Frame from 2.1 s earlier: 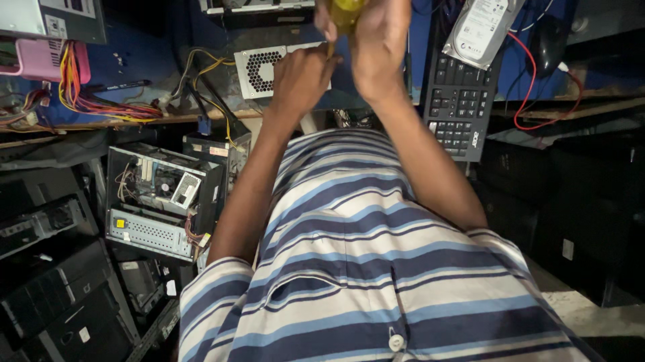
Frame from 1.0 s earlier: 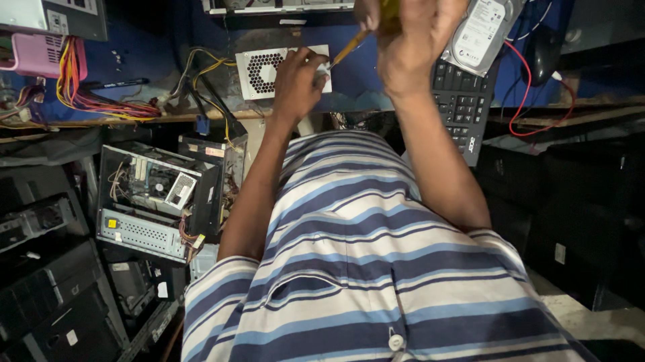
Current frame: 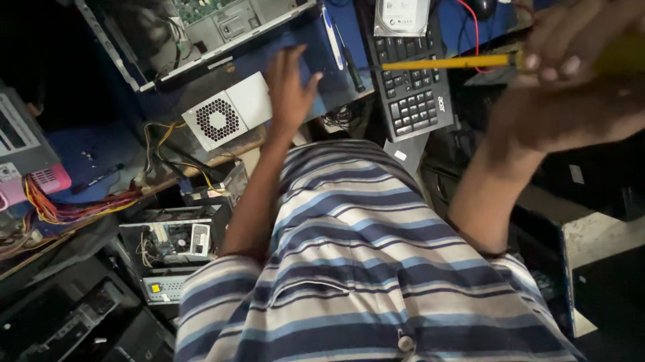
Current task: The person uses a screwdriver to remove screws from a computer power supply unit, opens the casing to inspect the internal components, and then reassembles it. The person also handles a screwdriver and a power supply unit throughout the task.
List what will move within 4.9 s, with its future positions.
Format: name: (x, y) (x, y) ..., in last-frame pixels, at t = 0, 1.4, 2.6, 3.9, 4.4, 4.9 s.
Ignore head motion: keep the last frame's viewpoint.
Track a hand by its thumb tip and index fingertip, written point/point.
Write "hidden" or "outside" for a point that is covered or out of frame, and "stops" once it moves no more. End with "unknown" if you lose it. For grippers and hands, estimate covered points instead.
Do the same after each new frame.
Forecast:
yellow screwdriver: (514, 60) (304, 70) (261, 75) (265, 61) stops
small silver power supply unit: (230, 111) (231, 127) (231, 127) (228, 120) stops
left hand: (317, 79)/(300, 51) (292, 99)/(288, 87) (280, 100)/(269, 98) (275, 91)/(269, 84) (278, 87)/(269, 84) (280, 87)/(272, 84)
right hand: outside/(575, 72) (322, 41)/(306, 59) (233, 61)/(225, 46) (274, 31)/(280, 23) (272, 43)/(274, 29) (270, 51)/(262, 42)

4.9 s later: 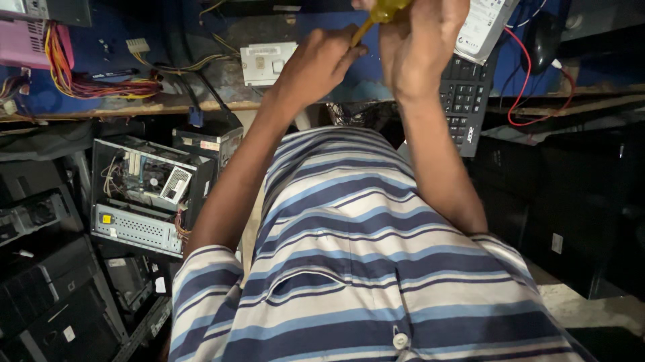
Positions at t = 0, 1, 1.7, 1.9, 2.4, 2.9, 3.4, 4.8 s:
yellow screwdriver: (377, 16) (372, 12) (375, 19) (372, 13) (372, 17) (383, 16) (397, 10) (468, 10)
small silver power supply unit: (285, 62) (287, 64) (287, 62) (290, 63) (292, 65) (295, 64) (295, 65) (338, 59)
left hand: (364, 49)/(355, 43) (361, 48)/(355, 43) (362, 51)/(356, 45) (362, 50)/(355, 46) (362, 58)/(348, 46) (334, 71)/(341, 55) (340, 68)/(340, 47) (279, 81)/(259, 50)
right hand: outside outside (390, 5)/outside unknown

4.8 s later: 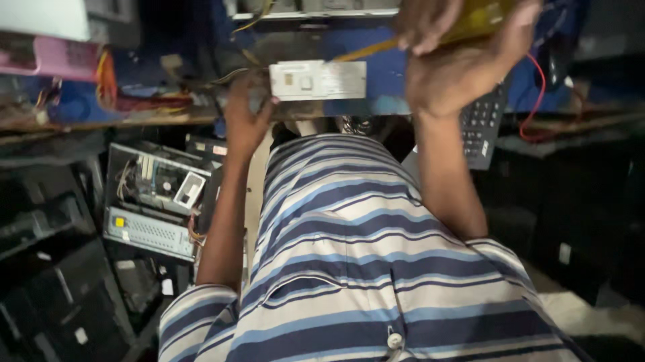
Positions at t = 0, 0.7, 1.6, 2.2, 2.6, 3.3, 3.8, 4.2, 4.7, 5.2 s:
yellow screwdriver: (428, 32) (328, 75) (317, 55) (319, 52) (307, 42) (300, 67) (293, 47) (290, 39) stops
small silver power supply unit: (319, 80) (287, 100) (305, 96) (298, 100) (306, 93) (313, 92) (302, 92) stops
left hand: (273, 99)/(253, 72) (270, 90)/(270, 67) (297, 89)/(294, 82) (297, 92)/(299, 75) (301, 90)/(296, 83) (296, 92)/(297, 81) (299, 87)/(292, 83) (297, 85)/(294, 77) stops
right hand: (533, 26)/(460, 6) (387, 54)/(342, 84) (317, 29)/(295, 56) (295, 74)/(315, 23) (315, 47)/(299, 18) (299, 68)/(277, 27) (292, 67)/(269, 23) (288, 44)/(259, 19) (290, 45)/(280, 11) (288, 60)/outside

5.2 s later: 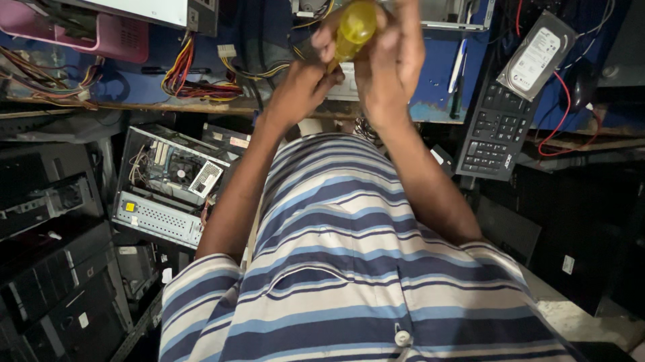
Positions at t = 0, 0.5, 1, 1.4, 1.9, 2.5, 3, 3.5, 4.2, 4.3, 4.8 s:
yellow screwdriver: (353, 33) (341, 32) (346, 33) (344, 28) (347, 27) (353, 43) (399, 42) (550, 52) outside outside (638, 155)
small silver power supply unit: (351, 83) (352, 83) (350, 84) (354, 83) (357, 84) (360, 80) (367, 84) (367, 84) (367, 84) (367, 84) (363, 80)
left hand: (337, 79)/(336, 73) (337, 82)/(337, 74) (338, 80)/(330, 77) (343, 81)/(335, 74) (340, 80)/(331, 74) (334, 85)/(327, 76) (315, 92)/(317, 73) (342, 75)/(340, 68) (434, 93)/(453, 60) (417, 92)/(422, 50) (362, 94)/(381, 51)
right hand: (370, 49)/outside (361, 46)/outside (366, 51)/(360, 10) (355, 42)/outside (350, 39)/(353, 5) (343, 78)/(355, 7) (369, 42)/(376, 29) (573, 60)/(635, 26) outside outside outside

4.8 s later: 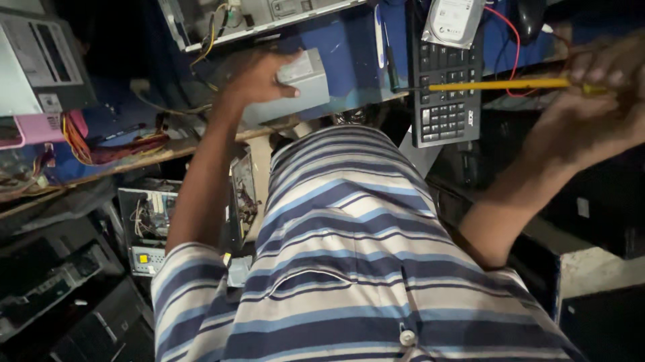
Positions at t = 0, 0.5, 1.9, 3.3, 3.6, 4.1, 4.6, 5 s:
yellow screwdriver: (539, 83) (532, 89) (476, 26) (414, 10) stops
small silver power supply unit: (285, 88) (285, 87) (275, 99) (263, 133) (273, 139) (267, 142) (272, 143) (273, 141)
left hand: (298, 99)/(302, 53) (298, 76)/(299, 51) (297, 120)/(291, 77) (258, 134)/(257, 125) (272, 140)/(268, 124) (276, 145)/(264, 119) (272, 141)/(265, 116) (268, 141)/(266, 116)
right hand: outside/(612, 94) outside/(599, 97) (471, 41)/(475, 22) (309, 156)/(307, 106) (302, 158)/(288, 101) (305, 161)/(284, 101) (306, 159)/(287, 99) (309, 158)/(292, 96)

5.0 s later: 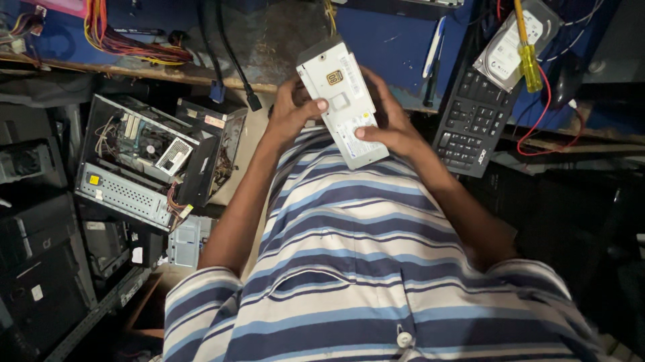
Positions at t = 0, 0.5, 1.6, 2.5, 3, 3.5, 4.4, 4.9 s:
small silver power supply unit: (343, 105) (349, 106) (349, 97) (365, 63) (371, 77) (339, 109) (328, 88) (348, 133)
left hand: (324, 102)/(322, 76) (334, 110)/(332, 70) (350, 130)/(306, 65) (300, 71)/(294, 32) (315, 106)/(321, 53) (326, 103)/(303, 67) (341, 121)/(281, 76) (337, 158)/(306, 74)
right hand: (358, 136)/(363, 67) (359, 127)/(368, 46) (371, 119)/(366, 55) (364, 50)/(331, 64) (382, 74)/(339, 86) (379, 74)/(357, 67) (332, 155)/(385, 51) (370, 181)/(371, 77)

